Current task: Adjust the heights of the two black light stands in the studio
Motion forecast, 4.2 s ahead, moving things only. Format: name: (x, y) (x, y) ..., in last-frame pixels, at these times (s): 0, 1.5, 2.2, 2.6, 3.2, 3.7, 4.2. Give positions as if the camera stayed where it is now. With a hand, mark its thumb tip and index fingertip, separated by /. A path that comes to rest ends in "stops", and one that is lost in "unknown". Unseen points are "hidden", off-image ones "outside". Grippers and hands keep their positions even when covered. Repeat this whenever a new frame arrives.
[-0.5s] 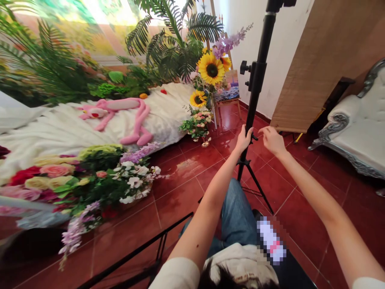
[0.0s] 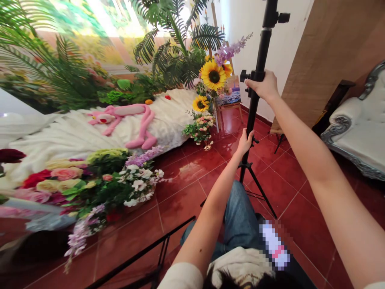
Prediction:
black light stand with LED studio light: (251, 120) (250, 126) stops
right hand: (248, 74)/(251, 77) (254, 142)/(258, 145) (255, 139)/(257, 143) (254, 143)/(258, 142) (251, 138)/(251, 140) (249, 145)/(254, 142) (249, 141)/(254, 145)

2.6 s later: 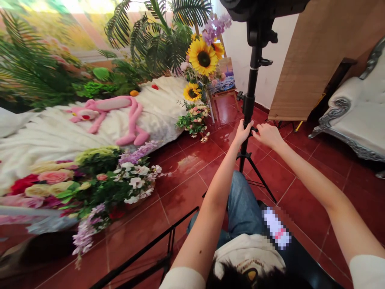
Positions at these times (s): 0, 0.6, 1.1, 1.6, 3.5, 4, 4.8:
left hand: (253, 121)/(249, 123) (252, 122)/(249, 124) (253, 121)/(249, 124) (253, 121)/(250, 122) outside unknown
right hand: (254, 132)/(257, 131) (250, 127)/(250, 130) (248, 135)/(253, 131) (248, 130)/(253, 135) outside outside unknown

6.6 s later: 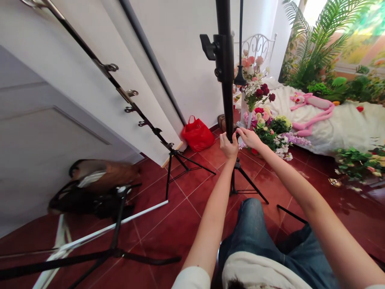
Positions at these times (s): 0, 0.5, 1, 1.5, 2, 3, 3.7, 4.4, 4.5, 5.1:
black light stand with dome reflector lamp: (229, 125) (229, 125) (229, 125) (229, 126) (229, 126) (357, 236) stops
left hand: (233, 133)/(229, 133) (233, 133)/(229, 134) (233, 133)/(229, 134) (232, 133)/(230, 134) (233, 133)/(230, 134) (259, 153)/(249, 145) outside outside outside outside

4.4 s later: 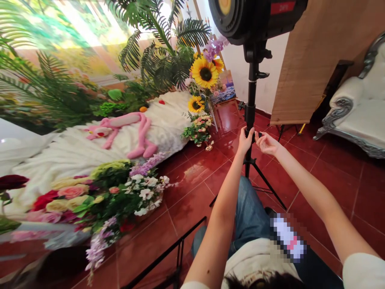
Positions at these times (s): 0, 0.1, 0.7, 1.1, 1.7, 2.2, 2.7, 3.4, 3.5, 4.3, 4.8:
right hand: (258, 134)/(256, 132) (258, 134)/(255, 133) (257, 139)/(257, 143) (256, 138)/(256, 137) (241, 111)/(242, 117) (237, 80)/(241, 90) (241, 79)/(245, 82) (257, 138)/(260, 136) (256, 137)/(259, 138) (260, 133)/(262, 135) (257, 138)/(261, 138)

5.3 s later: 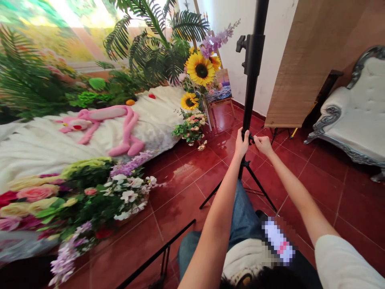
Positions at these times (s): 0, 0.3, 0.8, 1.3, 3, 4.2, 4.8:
black light stand with LED studio light: (247, 121) (247, 122) (247, 124) (238, 151) hidden hidden hidden
left hand: (247, 131)/(246, 128) (247, 131)/(245, 128) (202, 220)/(204, 221) outside unknown
right hand: (253, 136)/(257, 147) (254, 135)/(254, 149) (256, 136)/(252, 150) (159, 180)/(171, 190) unknown

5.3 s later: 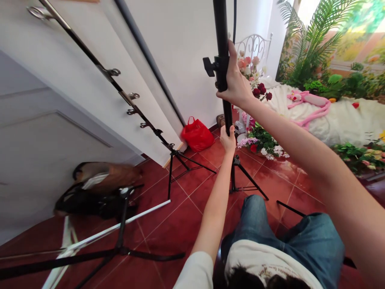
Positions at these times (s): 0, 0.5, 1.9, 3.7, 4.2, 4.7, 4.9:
black light stand with dome reflector lamp: (228, 119) (228, 126) (228, 125) (227, 127) (233, 121) (245, 143) (245, 143)
right hand: (216, 87)/(217, 48) (220, 118)/(224, 93) (236, 129)/(238, 137) (234, 125)/(234, 135) (320, 201)/(314, 208) outside outside

